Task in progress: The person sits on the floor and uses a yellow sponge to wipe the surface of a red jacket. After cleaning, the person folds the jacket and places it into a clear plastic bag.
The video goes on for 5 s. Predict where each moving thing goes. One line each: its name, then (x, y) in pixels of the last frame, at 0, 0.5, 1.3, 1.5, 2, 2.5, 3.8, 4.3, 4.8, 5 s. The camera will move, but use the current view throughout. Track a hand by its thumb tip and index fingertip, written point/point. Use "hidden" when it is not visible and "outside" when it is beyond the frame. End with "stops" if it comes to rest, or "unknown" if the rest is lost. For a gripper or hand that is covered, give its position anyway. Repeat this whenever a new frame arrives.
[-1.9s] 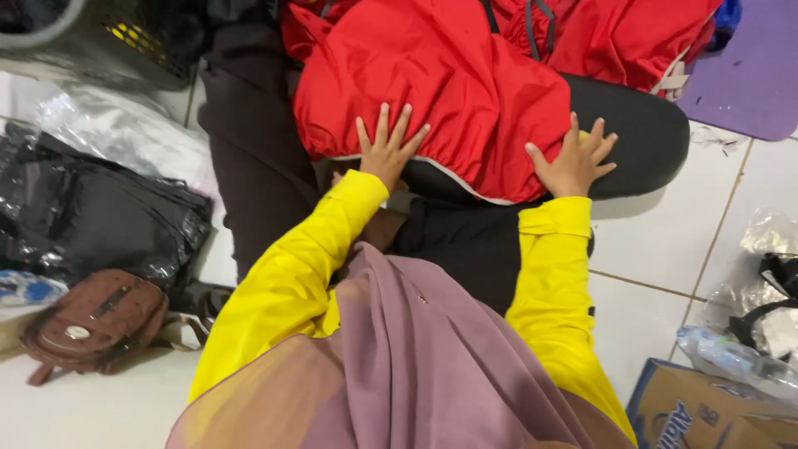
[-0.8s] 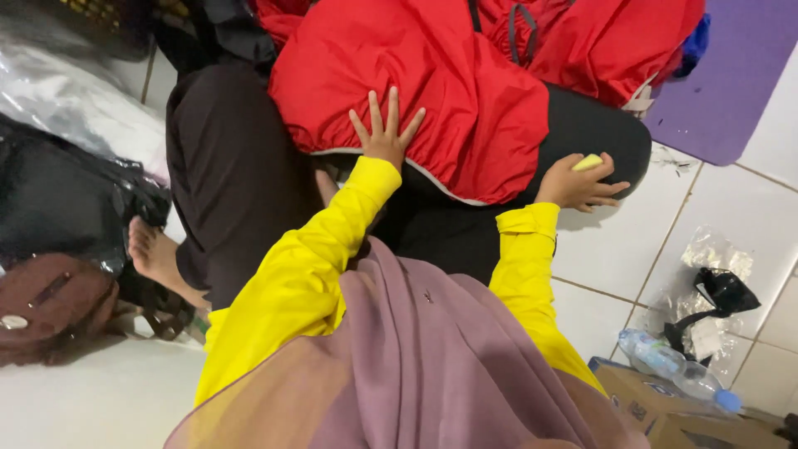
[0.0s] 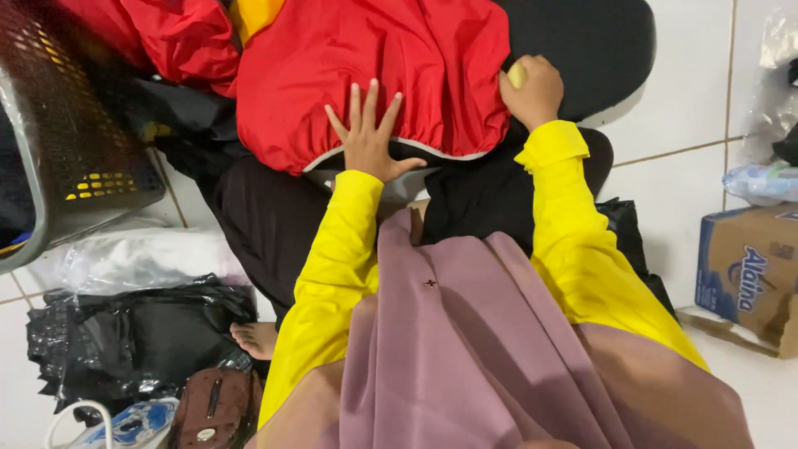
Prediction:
yellow sponge: (516, 76) (536, 133) (628, 125) (656, 112) (646, 80) hidden (441, 105) (384, 127) (566, 58) (382, 131)
red jacket with elastic hem: (374, 77) (394, 71) (430, 78) (447, 77) (450, 73) (450, 67) (431, 87) (433, 83) (435, 86) (443, 72)
black padded oval board: (576, 52) outside outside outside hidden hidden hidden hidden hidden hidden
left hand: (429, 162)/(401, 92) (435, 138)/(443, 124) (452, 165)/(472, 156) (452, 161)/(463, 152) (454, 172)/(457, 165) (460, 169)/(465, 162) (328, 191)/(394, 133) (331, 186)/(354, 143) (414, 187)/(395, 137) (407, 192)/(398, 147)
right hand: (500, 71)/(514, 78) (537, 82)/(530, 82) (650, 53)/(636, 52) (681, 53)/(668, 49) (667, 30)/(671, 49) (663, 32)/(652, 46) (453, 111)/(427, 106) (381, 134)/(387, 120) (563, 61)/(581, 51) (379, 139)/(379, 121)

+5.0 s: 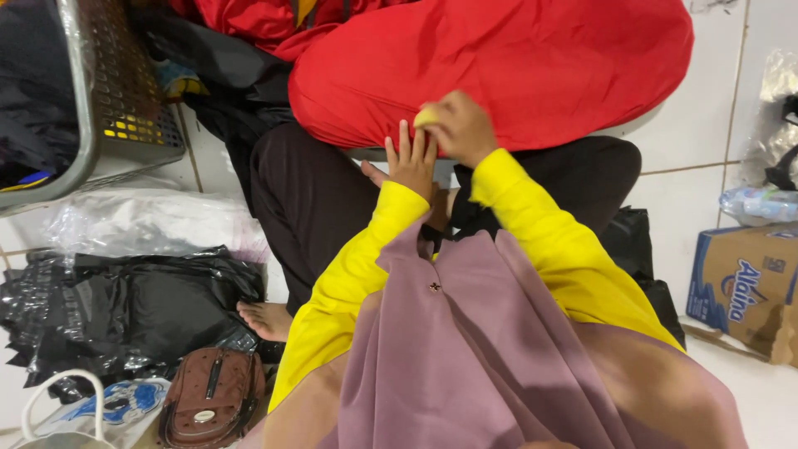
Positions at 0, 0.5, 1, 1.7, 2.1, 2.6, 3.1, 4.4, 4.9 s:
yellow sponge: (428, 117) (510, 47) (555, 56) (529, 61) (596, 35) (584, 42) (560, 43) (524, 70) (504, 83)
red jacket with elastic hem: (486, 70) (481, 63) (497, 67) (487, 66) (487, 68) (487, 66) (480, 64) (483, 68) (469, 67)
left hand: (435, 184)/(432, 138) (436, 180)/(437, 136) (427, 141)/(440, 110) (443, 125)/(454, 91) (470, 102)/(455, 100) (479, 104)/(470, 106) (481, 93)/(463, 98) (464, 131)/(479, 111) (468, 167)/(456, 111)
right hand: (424, 125)/(426, 108) (507, 50)/(517, 39) (555, 56)/(565, 54) (529, 62)/(536, 58) (598, 30)/(603, 32) (589, 37)/(592, 38) (562, 39)/(568, 36) (525, 68)/(536, 62) (506, 82)/(514, 81)

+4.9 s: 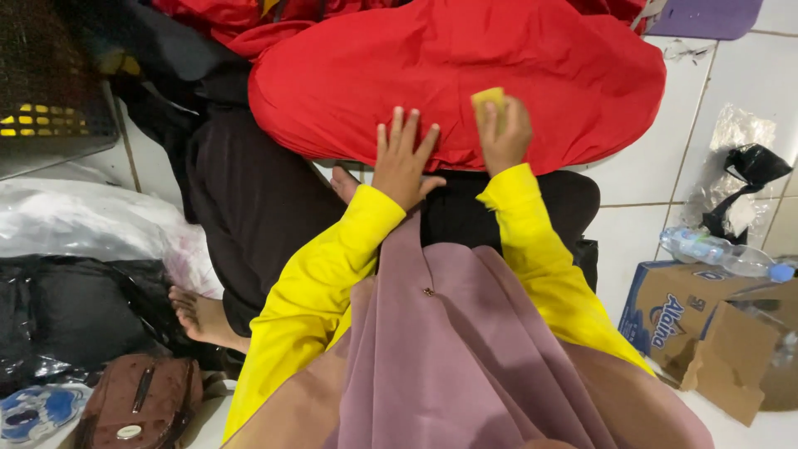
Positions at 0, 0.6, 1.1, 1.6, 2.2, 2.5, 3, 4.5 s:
yellow sponge: (489, 105) (389, 103) (364, 71) (353, 77) (408, 129) (602, 77) (551, 130) (674, 84)
red jacket with elastic hem: (455, 81) (453, 81) (450, 83) (452, 83) (459, 82) (463, 89) (466, 97) (504, 97)
left hand: (443, 184)/(437, 126) (402, 140)/(358, 74) (406, 154)/(361, 80) (382, 118)/(361, 83) (396, 164)/(361, 79) (408, 160)/(360, 80) (408, 157)/(360, 81) (507, 144)/(509, 136)
right hand: (491, 106)/(499, 104) (383, 113)/(395, 101) (369, 81)/(371, 67) (356, 84)/(360, 77) (403, 138)/(417, 125) (609, 71)/(610, 81) (549, 127)/(559, 143) (674, 85)/(680, 88)

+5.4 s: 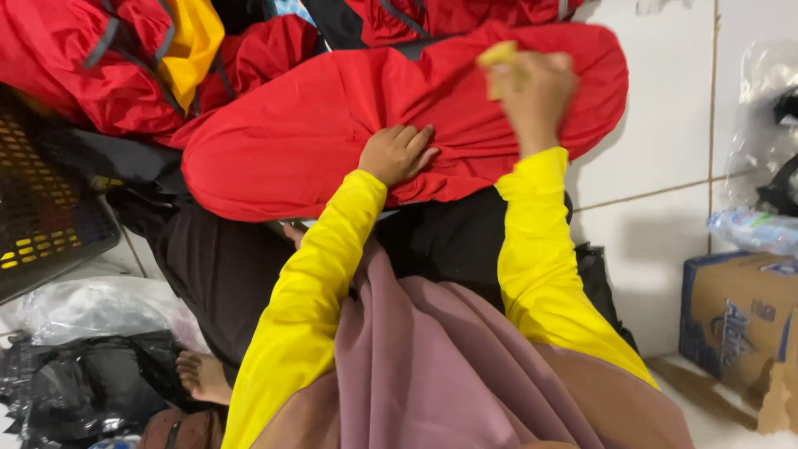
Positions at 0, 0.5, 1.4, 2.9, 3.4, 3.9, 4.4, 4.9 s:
yellow sponge: (499, 65) (520, 65) (417, 115) (336, 131) (333, 139) (334, 139) (374, 112) (301, 121)
red jacket with elastic hem: (405, 118) (402, 122) (393, 119) (403, 128) (397, 149) (409, 146) (396, 149) (383, 154)
left hand: (439, 148)/(430, 127) (338, 204)/(325, 204) (320, 224)/(309, 166) (247, 279)/(255, 227) (312, 168)/(311, 132) (310, 178)/(316, 141) (345, 187)/(313, 136) (335, 189)/(306, 142)
right hand: (500, 65)/(511, 62) (520, 60)/(530, 70) (414, 120)/(429, 113) (333, 151)/(346, 140) (336, 154)/(340, 143) (341, 155)/(344, 149) (374, 120)/(388, 119) (300, 123)/(318, 124)

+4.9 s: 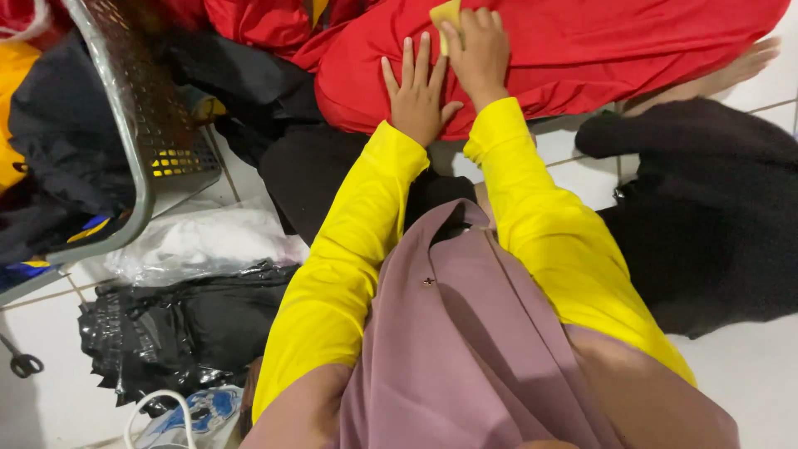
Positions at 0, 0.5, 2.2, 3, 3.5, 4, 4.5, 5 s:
yellow sponge: (446, 19) (456, 55) hidden outside outside (579, 6) (547, 35) (504, 57)
red jacket with elastic hem: (530, 52) (529, 25) (509, 52) (496, 57) (501, 48) (503, 54) stops
left hand: (463, 101)/(445, 45) (456, 99)/(444, 33) (487, 130)/(485, 67) (505, 95)/(483, 32) (497, 73)/(485, 75) (507, 99)/(498, 33) (505, 94)/(493, 29) (503, 93)/(492, 28)
right hand: (448, 19)/(462, 23) (461, 54)/(478, 56) unknown

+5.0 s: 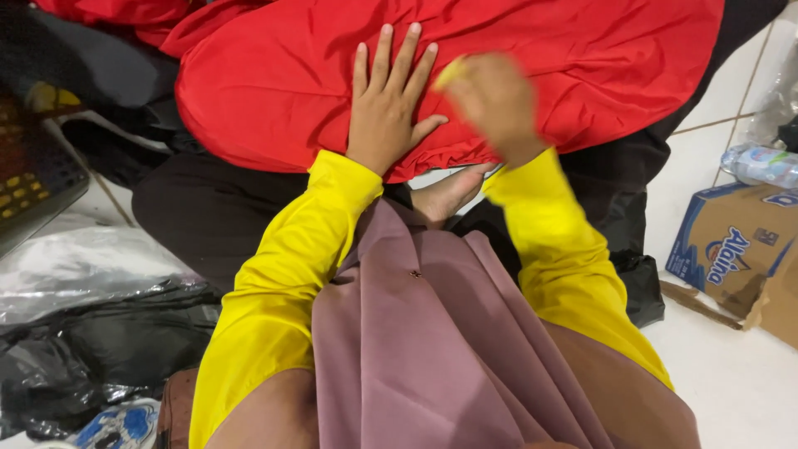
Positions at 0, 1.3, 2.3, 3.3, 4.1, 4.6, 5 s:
yellow sponge: (450, 72) (574, 27) (463, 84) (519, 52) (526, 46) (471, 74) (590, 51)
red jacket with elastic hem: (449, 75) (440, 74) (451, 62) (446, 88) (464, 86) (493, 61) (486, 70)
left hand: (447, 118)/(436, 43) (449, 116)/(432, 40) (439, 107)/(419, 34) (443, 111)/(425, 38) (447, 103)/(427, 44) (430, 96)/(408, 35) (433, 96)/(410, 37)
right hand: (451, 82)/(463, 64) (582, 16)/(594, 17) (468, 75)/(478, 76) (544, 60)/(543, 51) (546, 46)/(539, 34) (460, 77)/(472, 78) (601, 47)/(603, 57)

